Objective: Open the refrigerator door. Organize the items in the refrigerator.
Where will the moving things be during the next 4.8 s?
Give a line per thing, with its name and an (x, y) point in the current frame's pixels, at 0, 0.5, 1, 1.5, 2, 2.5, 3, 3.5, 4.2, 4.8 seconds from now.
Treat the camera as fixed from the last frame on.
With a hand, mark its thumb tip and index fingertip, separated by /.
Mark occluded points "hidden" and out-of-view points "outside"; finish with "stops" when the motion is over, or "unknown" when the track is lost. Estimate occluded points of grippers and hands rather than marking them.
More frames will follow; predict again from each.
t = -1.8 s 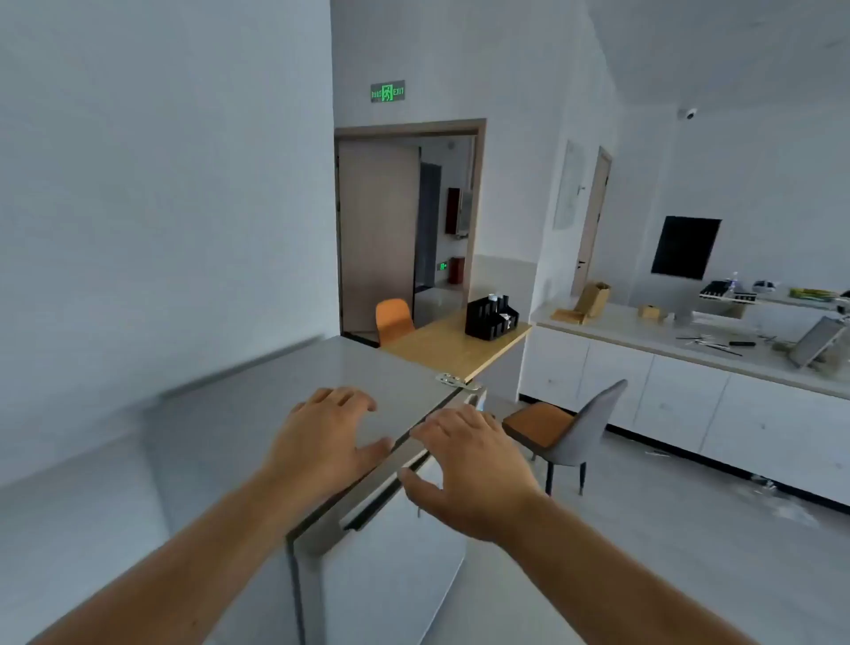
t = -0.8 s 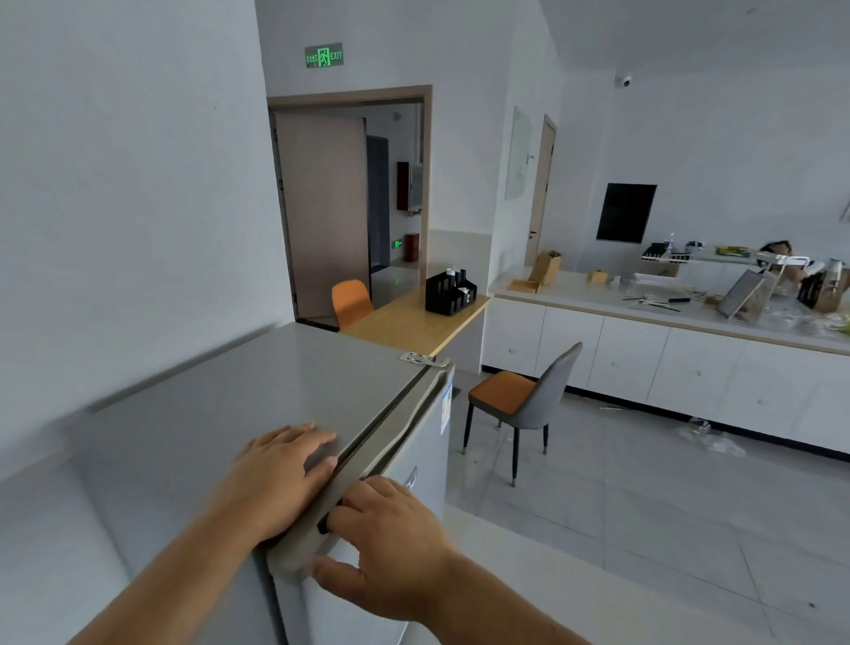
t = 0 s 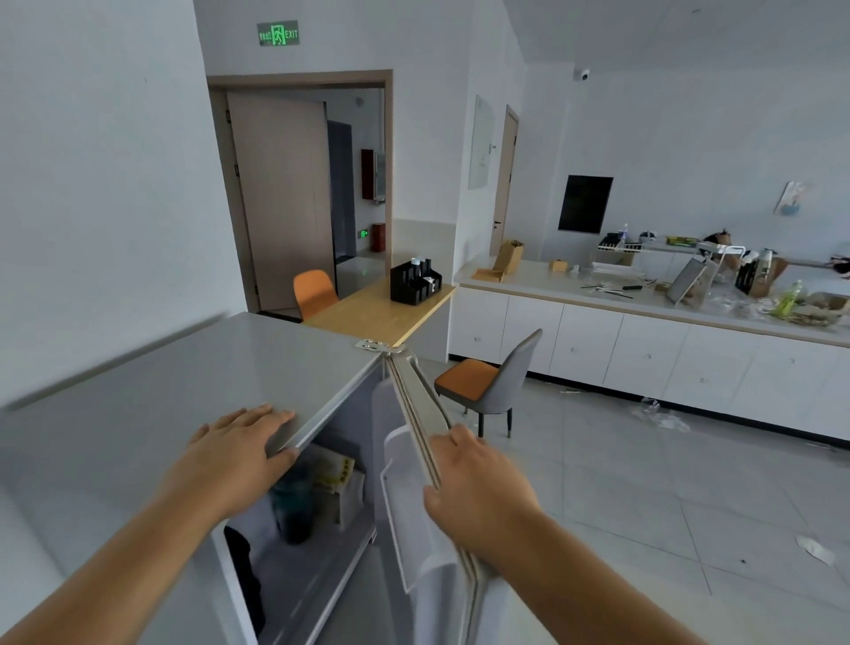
gray refrigerator door: (432, 519) (478, 509) (504, 490) (507, 477) (501, 456) stops
white bread bag with yellow label: (337, 487) (337, 487) (337, 487) (337, 487) (337, 487) (337, 487) (337, 487) (327, 476) (328, 468) (324, 465)
left hand: (295, 440)/(288, 400) (297, 446)/(284, 403) (297, 446)/(285, 401) (297, 444)/(284, 401) (290, 463)/(284, 438) (369, 546)/(359, 534) (350, 514)/(332, 511) (348, 507)/(327, 508) (344, 508)/(325, 502) (272, 484)/(270, 483)
right hand: (427, 477)/(429, 452) (512, 473)/(495, 451) (547, 446)/(534, 423) (549, 444)/(545, 391) (510, 459)/(504, 411) (385, 518)/(380, 498) (344, 486)/(358, 459) (338, 476)/(342, 472) (345, 468)/(349, 475) (314, 462)/(312, 455)

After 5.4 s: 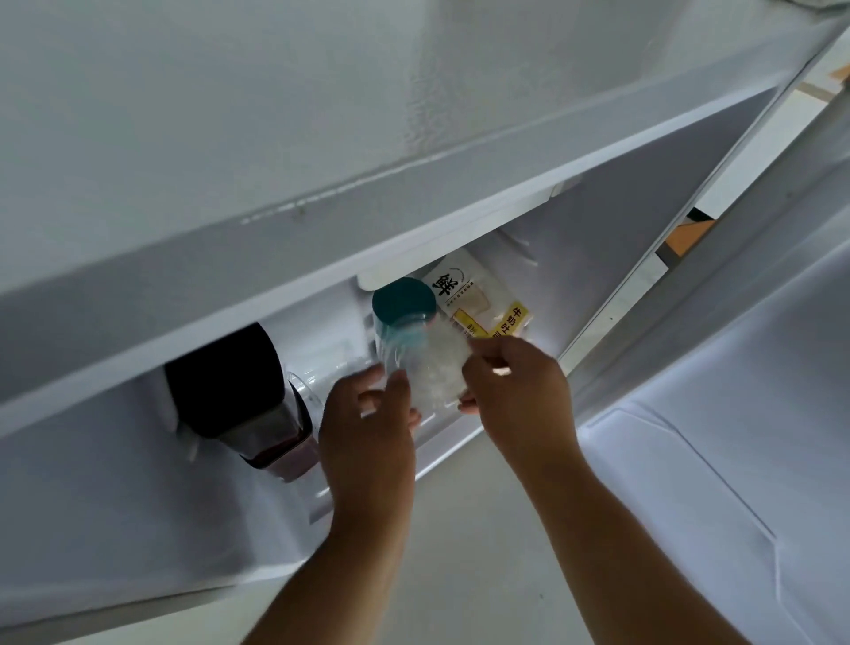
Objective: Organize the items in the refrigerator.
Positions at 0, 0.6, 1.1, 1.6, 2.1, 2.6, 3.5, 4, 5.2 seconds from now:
clear plastic cup: (428, 362) (426, 398) (431, 381) (431, 381) (431, 381) (435, 384) (429, 396) hidden hidden
clear plastic cup: (325, 388) (325, 388) (325, 388) (334, 395) (372, 398) (428, 389) (425, 391) hidden hidden
container with dark brown lid: (232, 388) (232, 388) (232, 388) (232, 388) (232, 388) (232, 388) (232, 388) (220, 390) (321, 377)
left hand: (396, 371)/(386, 366) (405, 398)/(389, 399) (397, 439)/(341, 407) (399, 434)/(334, 404) (368, 443)/(373, 435) (427, 402)/(408, 377) (363, 403)/(375, 406) (247, 396)/(325, 403) unknown
right hand: (474, 368)/(465, 346) (449, 402)/(454, 384) (386, 409)/(375, 374) (361, 390)/(366, 355) (397, 394)/(419, 348) (415, 404)/(452, 346) (419, 406)/(450, 347) (257, 343)/(289, 372) (362, 368)/(370, 385)

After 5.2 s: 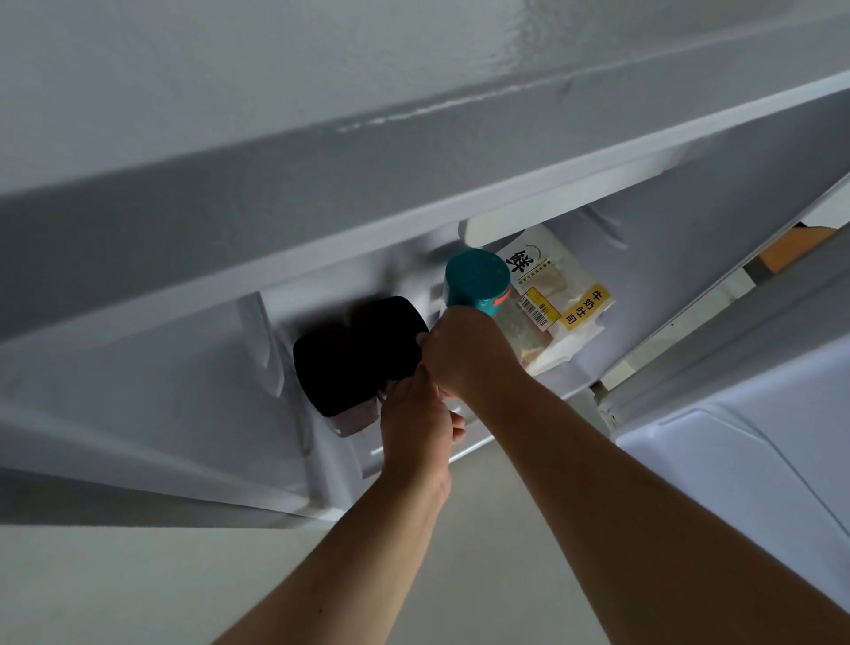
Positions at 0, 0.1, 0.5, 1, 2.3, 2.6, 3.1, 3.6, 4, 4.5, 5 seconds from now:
container with dark brown lid: (392, 339) (393, 338) (388, 334) (401, 336) (425, 333) stops
container with dark brown lid: (339, 375) (339, 375) (339, 375) (339, 375) (346, 360) (360, 353) (365, 359) stops
right hand: (429, 336)/(436, 353) (431, 328)/(440, 347) (398, 388)/(391, 343) (406, 392)/(394, 344) (370, 409)/(337, 366) (381, 404)/(352, 364) (441, 390)/(430, 352) (564, 373)/(562, 371) (525, 353)/(530, 364) (521, 351)/(515, 375) (524, 351)/(514, 369)

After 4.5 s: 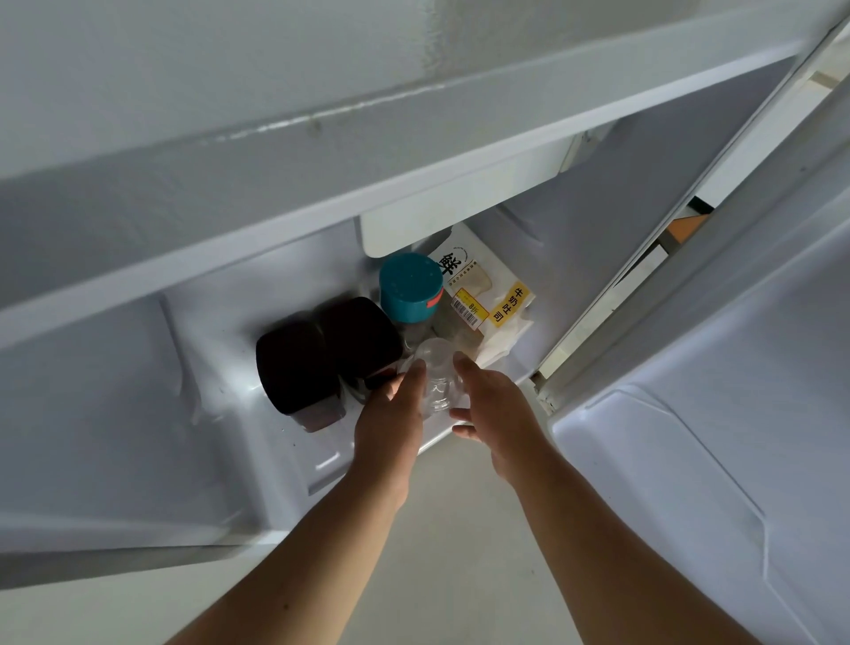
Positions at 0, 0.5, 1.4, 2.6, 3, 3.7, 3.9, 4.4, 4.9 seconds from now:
clear plastic cup: (438, 376) (438, 374) (439, 436) outside outside outside (83, 629) (122, 596) (128, 603)
clear plastic cup: (438, 370) (438, 368) (441, 426) outside outside outside (99, 612) (132, 586) (135, 595)
left hand: (424, 358)/(419, 372) (424, 361)/(412, 371) (428, 404)/(416, 406) outside/(419, 603) outside outside/(115, 623) (95, 587)/(145, 559) (141, 559)/(174, 549) (153, 565)/(185, 547)
right hand: (457, 350)/(454, 375) (459, 351)/(453, 368) (473, 396)/(468, 409) (495, 640)/(482, 639) outside (179, 604)/(197, 595) (187, 566)/(201, 564) (204, 554)/(226, 550) (189, 572)/(246, 547)

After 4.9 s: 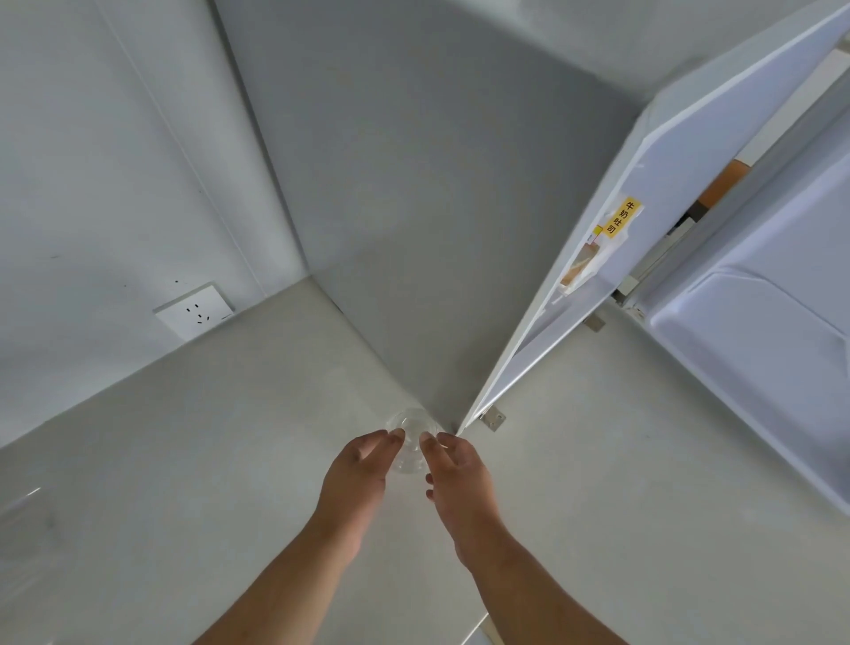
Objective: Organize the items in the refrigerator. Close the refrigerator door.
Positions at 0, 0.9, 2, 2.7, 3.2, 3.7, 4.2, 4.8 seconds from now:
gray refrigerator door: (770, 299) (770, 299) (807, 338) (793, 335) (695, 320) (695, 298) (742, 289) outside
clear plastic cup: (412, 443) (486, 480) hidden hidden hidden hidden hidden hidden
clear plastic cup: (412, 439) (486, 474) hidden hidden hidden hidden hidden hidden
left hand: (399, 431)/(398, 431) (771, 450)/(710, 377) outside outside outside outside outside outside
right hand: (427, 433)/(433, 433) (692, 378)/(675, 352) outside outside unknown

